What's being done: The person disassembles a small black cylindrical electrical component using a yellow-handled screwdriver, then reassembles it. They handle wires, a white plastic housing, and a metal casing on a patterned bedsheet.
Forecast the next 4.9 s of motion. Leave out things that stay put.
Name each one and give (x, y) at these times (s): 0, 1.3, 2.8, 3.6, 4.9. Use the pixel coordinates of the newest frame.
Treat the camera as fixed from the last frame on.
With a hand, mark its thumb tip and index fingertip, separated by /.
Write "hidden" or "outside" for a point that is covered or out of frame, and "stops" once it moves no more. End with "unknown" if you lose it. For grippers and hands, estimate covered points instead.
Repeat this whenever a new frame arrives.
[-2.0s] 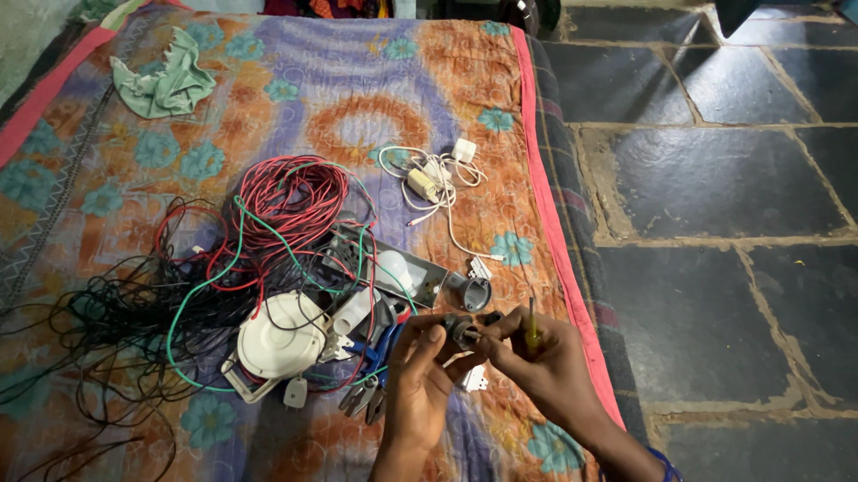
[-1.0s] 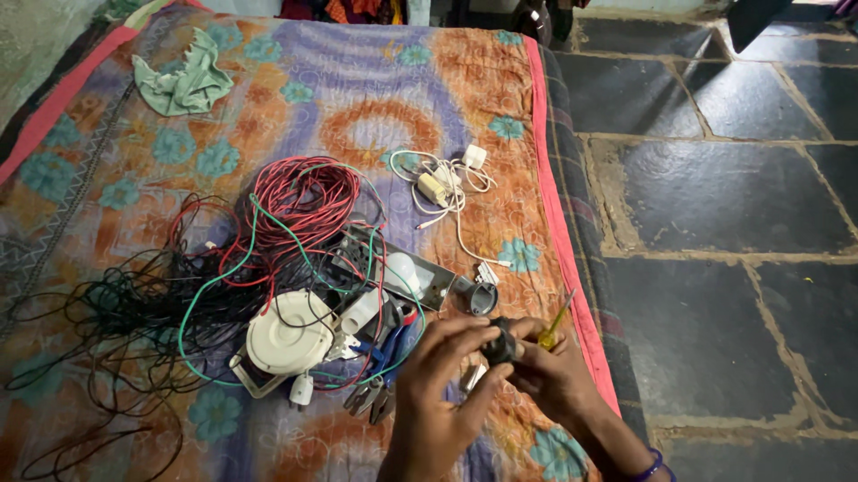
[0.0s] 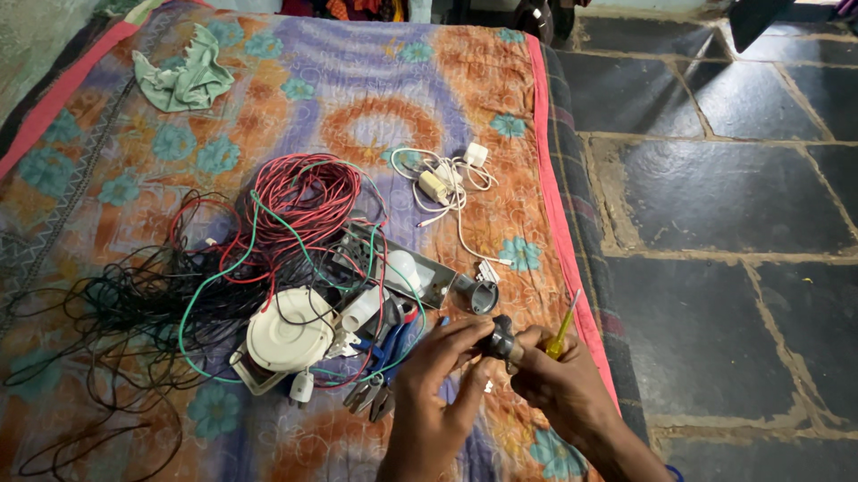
yellow-handled screwdriver: (563, 331) (503, 362) (517, 365) (514, 373) (547, 339)
small black cylindrical bulb holder: (501, 344) (470, 338) (483, 345) (494, 348) (493, 366)
left hand: (485, 358)/(485, 325) (450, 349)/(463, 335) (487, 361)/(468, 324) (498, 366)/(486, 332) (488, 388)/(478, 335)
right hand: (520, 347)/(519, 356) (491, 368)/(473, 327) (509, 376)/(499, 361) (512, 376)/(485, 378) (516, 372)/(498, 361)

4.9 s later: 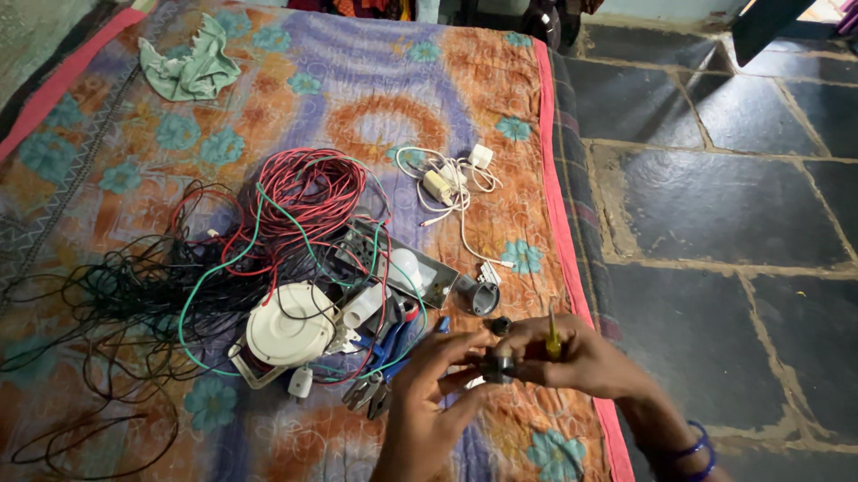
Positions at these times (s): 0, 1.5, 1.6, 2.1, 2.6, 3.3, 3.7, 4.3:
yellow-handled screwdriver: (552, 340) (538, 339) (538, 339) (546, 329) (531, 351) (510, 377) (503, 386) (480, 401)
small black cylindrical bulb holder: (499, 366) (443, 351) (435, 352) (421, 351) (422, 360) (418, 372) (418, 373) (409, 365)
left hand: (493, 388)/(485, 334) (457, 370)/(432, 356) (450, 370)/(424, 357) (422, 371)/(400, 355) (421, 381)/(407, 361) (399, 375)/(402, 371) (402, 375)/(405, 374) (398, 375)/(395, 376)
right hand: (521, 372)/(503, 360) (503, 358)/(483, 332) (505, 353)/(486, 330) (494, 358)/(484, 325) (469, 371)/(468, 334) (444, 387)/(446, 359) (440, 387)/(442, 366) (436, 387)/(428, 361)

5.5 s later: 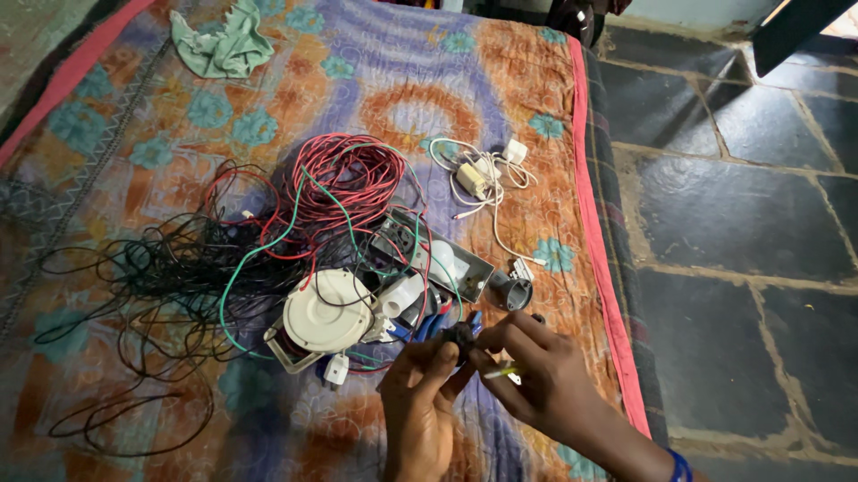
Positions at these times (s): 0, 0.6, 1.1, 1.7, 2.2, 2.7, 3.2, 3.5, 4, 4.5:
yellow-handled screwdriver: (509, 371) (523, 341) (541, 310) (562, 320) (562, 320) (572, 322) (578, 321) (581, 326) stops
small black cylindrical bulb holder: (459, 340) (484, 309) (481, 290) (494, 290) (496, 292) (500, 290) (503, 288) stops
left hand: (447, 352)/(443, 348) (468, 317)/(469, 313) (465, 293)/(467, 287) (478, 293)/(478, 288) (480, 295)/(479, 290) (486, 294)/(482, 289) (490, 293)/(485, 288) (495, 295)/(491, 288) stops
right hand: (477, 361)/(484, 347) (504, 335)/(505, 307) (552, 338)/(539, 302) (571, 340)/(557, 307) (578, 338)/(560, 310) (571, 337)/(570, 312) (576, 340)/(572, 316) (576, 339)/(576, 322) (578, 337)/(577, 319) (573, 342)/(593, 324)

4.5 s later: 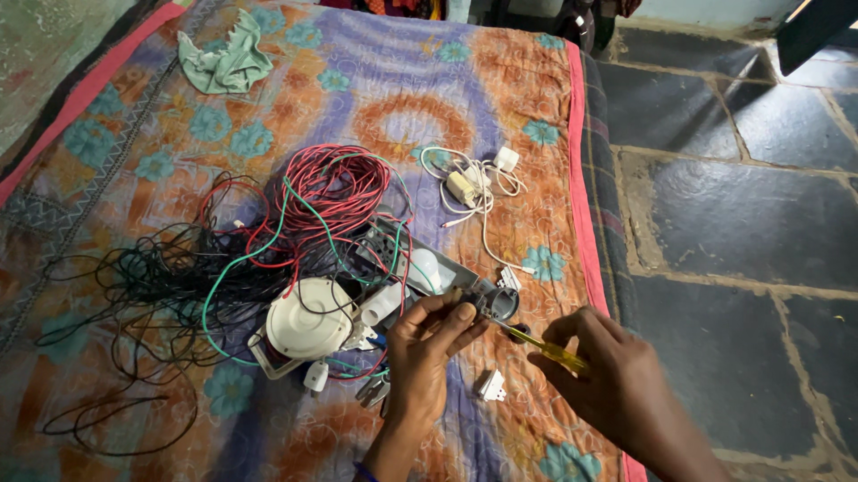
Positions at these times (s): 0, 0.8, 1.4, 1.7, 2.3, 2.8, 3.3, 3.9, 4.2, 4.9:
yellow-handled screwdriver: (544, 347) (542, 347) (536, 346) (537, 348) (535, 345) (533, 346) (530, 350) (528, 348) (527, 350) (528, 356)
right hand: (533, 357)/(555, 339) (529, 359)/(555, 333) (538, 345)/(536, 344) (526, 357)/(545, 349) (521, 365)/(541, 333) (529, 357)/(538, 348) (543, 345)/(525, 361) (526, 363)/(535, 354) (531, 360)/(528, 360) (523, 366)/(541, 369)

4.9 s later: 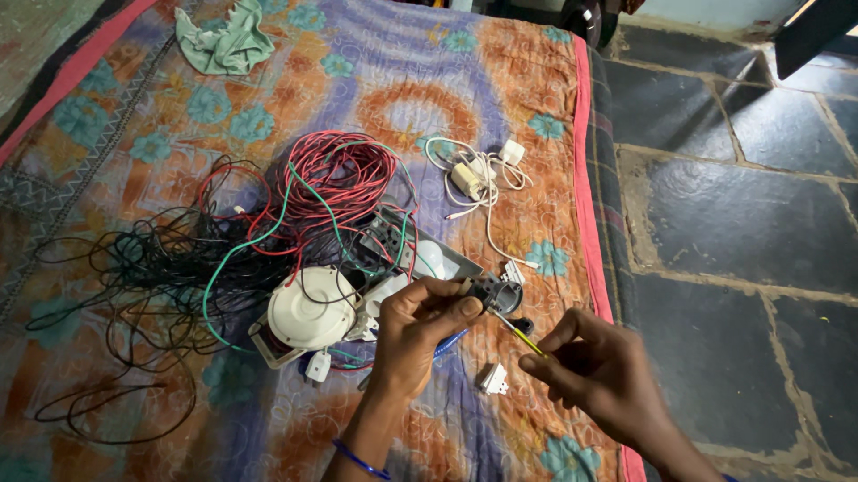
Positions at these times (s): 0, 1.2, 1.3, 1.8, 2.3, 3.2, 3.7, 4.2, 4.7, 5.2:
yellow-handled screwdriver: (535, 349) (518, 323) (518, 326) (518, 328) (519, 331) (508, 347) (486, 344) (444, 318) (481, 315) (433, 358)
small black cylindrical bulb holder: (483, 292) (465, 284) (465, 283) (463, 292) (463, 288) (449, 297) (418, 309) (417, 338) (396, 336) (395, 344)
left hand: (471, 306)/(465, 293) (456, 289)/(452, 281) (455, 289)/(450, 281) (448, 289)/(447, 288) (454, 292)/(450, 287) (430, 301)/(430, 296) (399, 314)/(408, 304) (423, 353)/(389, 326) (407, 349)/(366, 324) (409, 353)/(380, 333)
right hand: (530, 360)/(547, 363) (528, 345)/(518, 318) (526, 345)/(518, 318) (516, 352)/(515, 320) (520, 353)/(518, 324) (503, 355)/(493, 336) (491, 349)/(475, 340) (444, 331)/(432, 339) (444, 340)/(451, 321) (430, 371)/(425, 340)

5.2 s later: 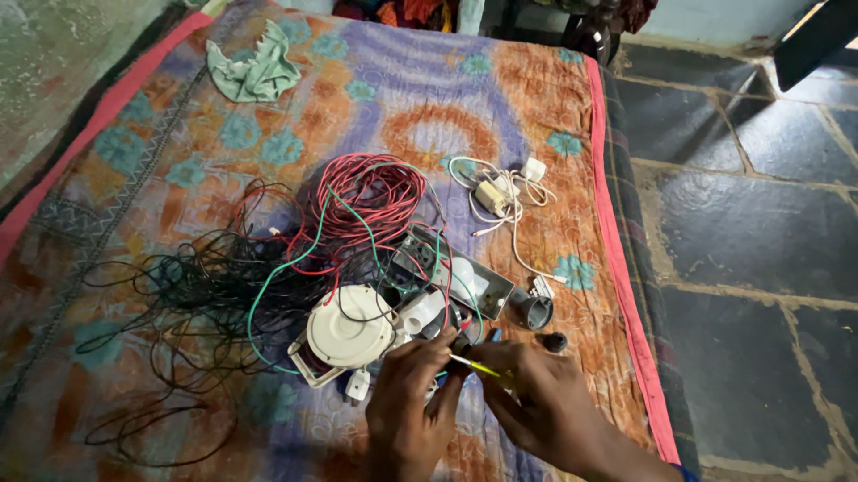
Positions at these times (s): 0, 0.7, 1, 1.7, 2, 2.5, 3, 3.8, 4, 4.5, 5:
yellow-handled screwdriver: (491, 372) (492, 355) (489, 369) (497, 370) (500, 369) (498, 371) (499, 367) (549, 336) (546, 333) (570, 310) (581, 312)
small black cylindrical bulb holder: (453, 359) (419, 324) (422, 332) (428, 334) (429, 336) (426, 336) (431, 339) (458, 332) (487, 324) (514, 303) (534, 301)
left hand: (465, 367)/(443, 348) (413, 336)/(413, 304) (413, 340)/(414, 310) (420, 347)/(416, 315) (421, 348)/(419, 316) (421, 354)/(417, 318) (424, 355)/(421, 320) (453, 349)/(448, 311) (476, 340)/(471, 303) (498, 317)/(493, 290) (521, 313)/(512, 287)
right hand: (486, 385)/(483, 355) (513, 367)/(492, 370) (506, 375)/(488, 370) (521, 370)/(489, 378) (521, 363)/(487, 376) (502, 380)/(486, 376) (509, 380)/(493, 353) (513, 352)/(513, 334) (514, 339)/(517, 318) (539, 321)/(542, 298) (558, 318)/(554, 291)

